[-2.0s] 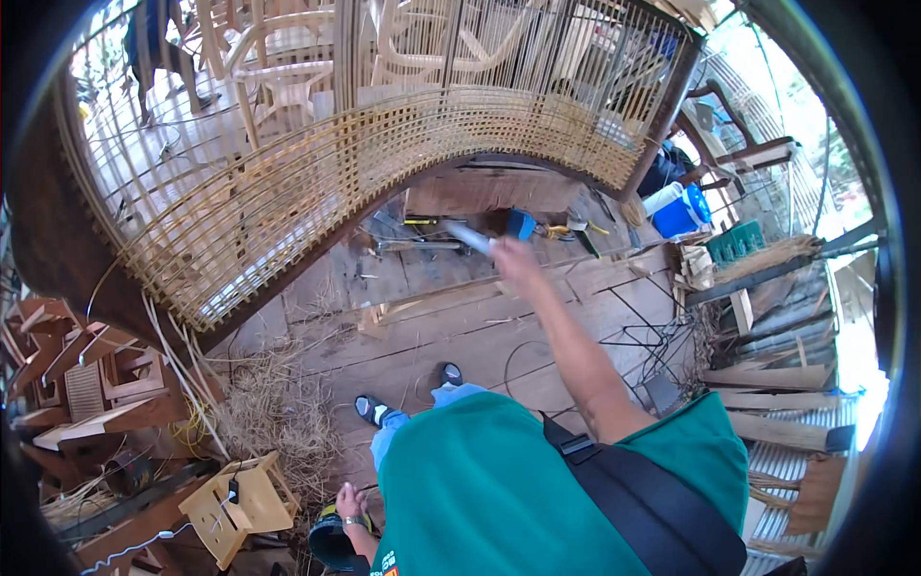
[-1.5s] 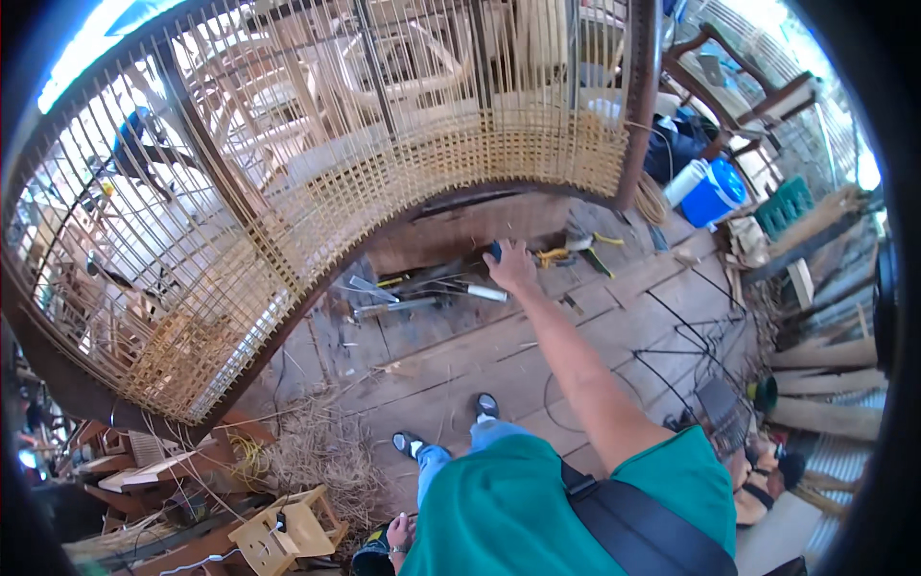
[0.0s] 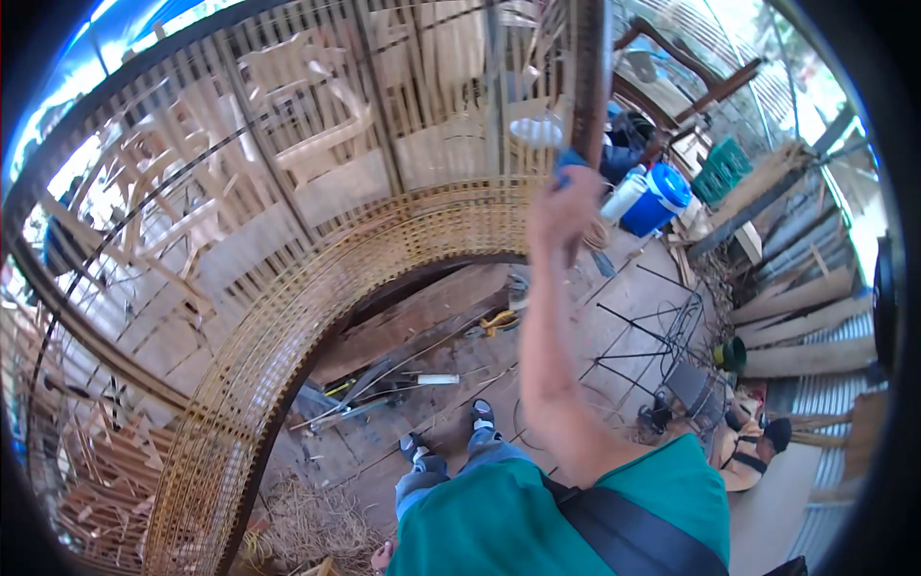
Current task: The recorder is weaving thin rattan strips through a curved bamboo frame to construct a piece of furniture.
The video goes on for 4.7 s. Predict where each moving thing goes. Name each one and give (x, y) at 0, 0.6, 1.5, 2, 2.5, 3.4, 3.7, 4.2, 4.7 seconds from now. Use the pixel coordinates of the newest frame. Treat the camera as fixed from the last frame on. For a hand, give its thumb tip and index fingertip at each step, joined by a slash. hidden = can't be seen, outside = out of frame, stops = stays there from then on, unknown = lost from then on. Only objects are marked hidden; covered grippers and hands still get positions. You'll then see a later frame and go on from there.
small blue plastic container: (567, 167) (590, 200) (481, 311) stops
long flat metal blade: (380, 372) (380, 372) (380, 372) (380, 372) (380, 372) (380, 372) (380, 372) (360, 383) (339, 394)
long thin rattan strip: hidden hidden (580, 182) (586, 190) (660, 227) (590, 189) stops
left hand: (358, 522)/(367, 530) (406, 497)/(404, 504) (464, 410)/(454, 407) (594, 256)/(586, 225) (511, 371)/(497, 361) (412, 504)/(397, 495) (296, 481)/(276, 482) (279, 453)/(263, 460) (275, 451)/(259, 456)
right hand: (529, 181)/(540, 176) (589, 196)/(600, 196) (617, 188)/(622, 175) (628, 200)/(626, 195) (710, 268)/(711, 274) (498, 377)/(499, 360) (397, 394)/(395, 376) (336, 400)/(333, 397) (328, 393)/(322, 382)

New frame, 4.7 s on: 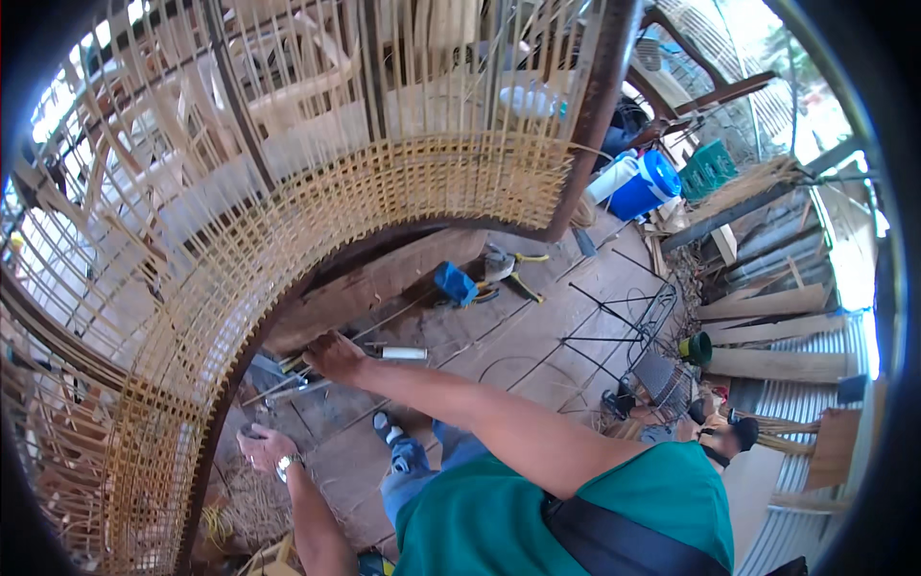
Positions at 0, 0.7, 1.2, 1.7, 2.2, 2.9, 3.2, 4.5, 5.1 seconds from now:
long flat metal blade: (299, 363) (465, 397) (436, 79) (428, 94) (461, 61) (429, 103) (443, 99) (518, 68) (544, 134)
right hand: (286, 363)/(280, 350) (462, 433)/(458, 435) (447, 113)/(432, 92) (414, 141)/(400, 123) (445, 112)/(430, 103) (419, 131)/(407, 125) (440, 133)/(429, 114) (495, 126)/(489, 110) (547, 152)/(540, 135)

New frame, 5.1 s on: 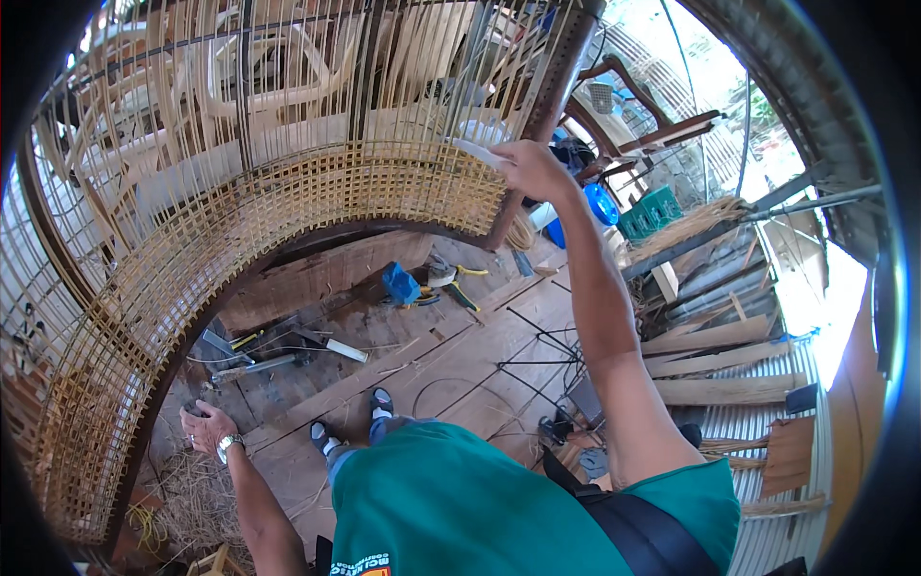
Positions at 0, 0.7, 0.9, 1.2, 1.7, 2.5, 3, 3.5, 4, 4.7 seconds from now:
long flat metal blade: (482, 154) (528, 136) (550, 120) (549, 112) (502, 152) (484, 244) (638, 99) (602, 68) (602, 71) (603, 59)
left hand: (172, 404)/(153, 410) (176, 404)/(156, 409) (176, 406)/(156, 410) (174, 405)/(154, 410) (172, 402)/(153, 407) (181, 380)/(172, 377) (354, 230)/(380, 225) (433, 154)/(453, 157) (434, 150)/(454, 155) (377, 153)/(386, 156)
right hand: (477, 149)/(474, 139) (521, 149)/(514, 137) (532, 151)/(530, 140) (533, 138)/(529, 128) (510, 158)/(508, 147) (496, 248)/(494, 249) (611, 117)/(605, 121) (596, 68)/(586, 79) (605, 75)/(597, 74) (584, 64)/(584, 66)

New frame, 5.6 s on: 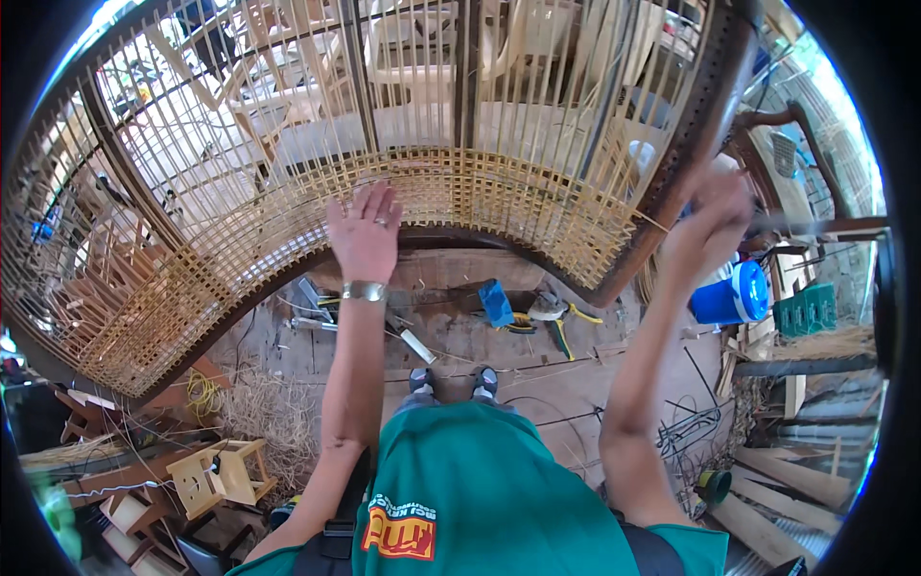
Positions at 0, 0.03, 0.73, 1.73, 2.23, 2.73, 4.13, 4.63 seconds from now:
long flat metal blade: (780, 223) (753, 253) (422, 322) stops
long thin rattan strip: (651, 220) (651, 220) (651, 220) (663, 261) (678, 312) (606, 350) (596, 391) (596, 381)
left hand: (304, 204)/(343, 190) (295, 207)/(333, 193) (349, 205)/(336, 178) (572, 340)/(570, 297) (698, 406)/(729, 376) (693, 346)/(700, 320) (490, 295)/(503, 300) (204, 232)/(215, 245)
right hand: (678, 214)/(658, 209) (640, 228)/(623, 226) (430, 331)/(437, 311) (694, 277)/(701, 283) (706, 392)/(709, 393) (689, 435)/(685, 437) (685, 397)/(691, 389) (688, 373)/(691, 367)

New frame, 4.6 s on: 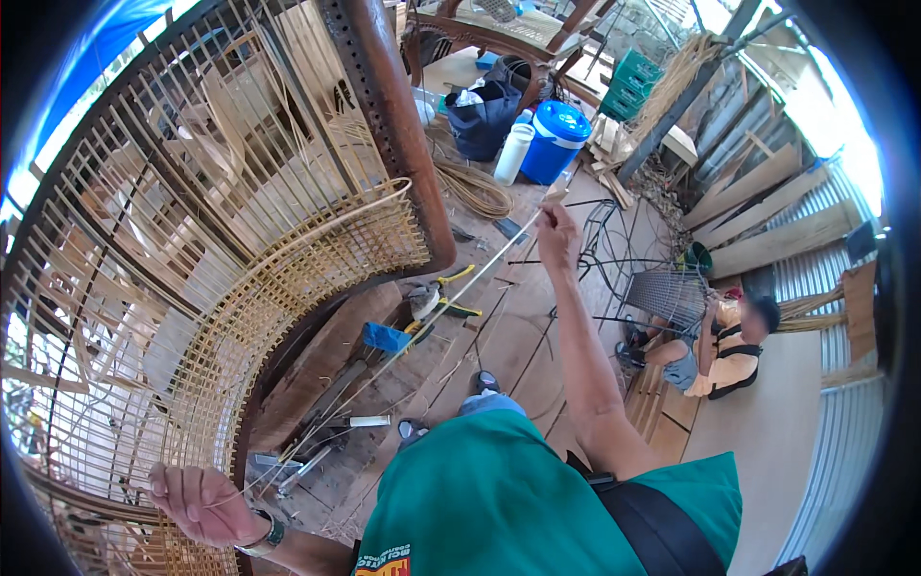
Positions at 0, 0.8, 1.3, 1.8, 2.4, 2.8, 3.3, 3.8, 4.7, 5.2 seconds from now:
long thin rattan strip: (446, 307) (342, 355) (323, 332) (311, 347) (297, 335) (302, 343) (419, 298) (430, 172) (404, 164) (463, 97)
left hand: (128, 491)/(137, 491) (124, 518)/(119, 505) (124, 509)/(123, 499) (126, 505)/(125, 495) (123, 499)/(125, 489) (141, 489)/(143, 479) (261, 390)/(243, 357) (425, 181)/(419, 189) (419, 153)/(409, 154) (417, 143)/(406, 136)
right hand: (520, 217)/(518, 211) (397, 217)/(401, 212) (376, 221)/(375, 217) (370, 223)/(366, 218) (355, 207)/(354, 203) (346, 208)/(347, 192) (363, 180)/(371, 181) (411, 157)/(415, 148) (413, 127)/(401, 128) (462, 96)/(463, 96)

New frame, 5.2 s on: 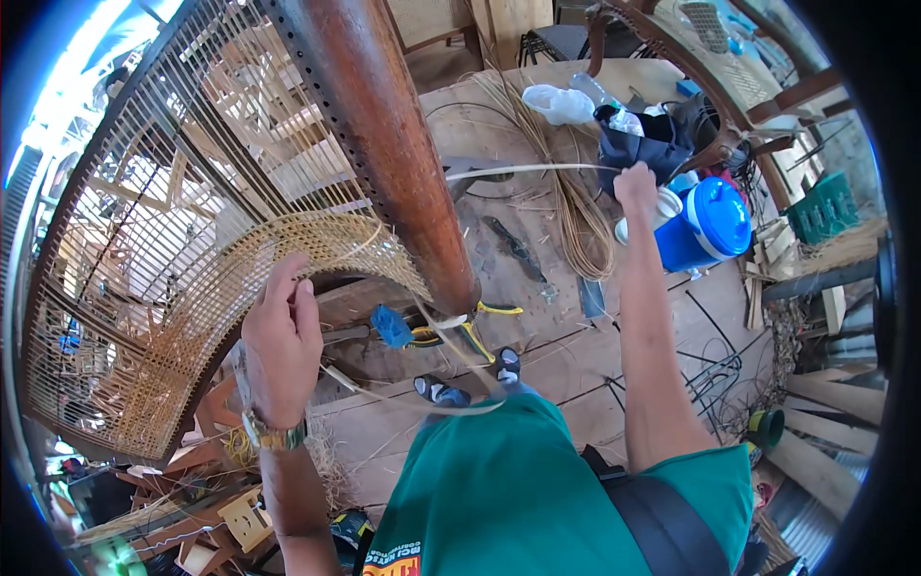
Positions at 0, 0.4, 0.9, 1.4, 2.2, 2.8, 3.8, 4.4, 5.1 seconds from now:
long thin rattan strip: (525, 168) (377, 281) (393, 293) (365, 252) (353, 216) (347, 221) (345, 227) (546, 336) (503, 464)
left hand: (283, 285)/(283, 261) (286, 287)/(318, 268) (279, 285)/(331, 270) (372, 247)/(335, 220) (321, 235)/(319, 220) (295, 284)/(275, 253) (329, 350)/(299, 312) (285, 288)/(247, 253) (428, 501)/(431, 457)
right hand: (576, 150)/(580, 150) (414, 182)/(394, 173) (432, 153)/(419, 148) (388, 188)/(365, 178) (410, 191)/(373, 178) (374, 202)/(352, 199) (340, 224)/(332, 208) (548, 411)/(547, 412) (510, 486)/(515, 478)

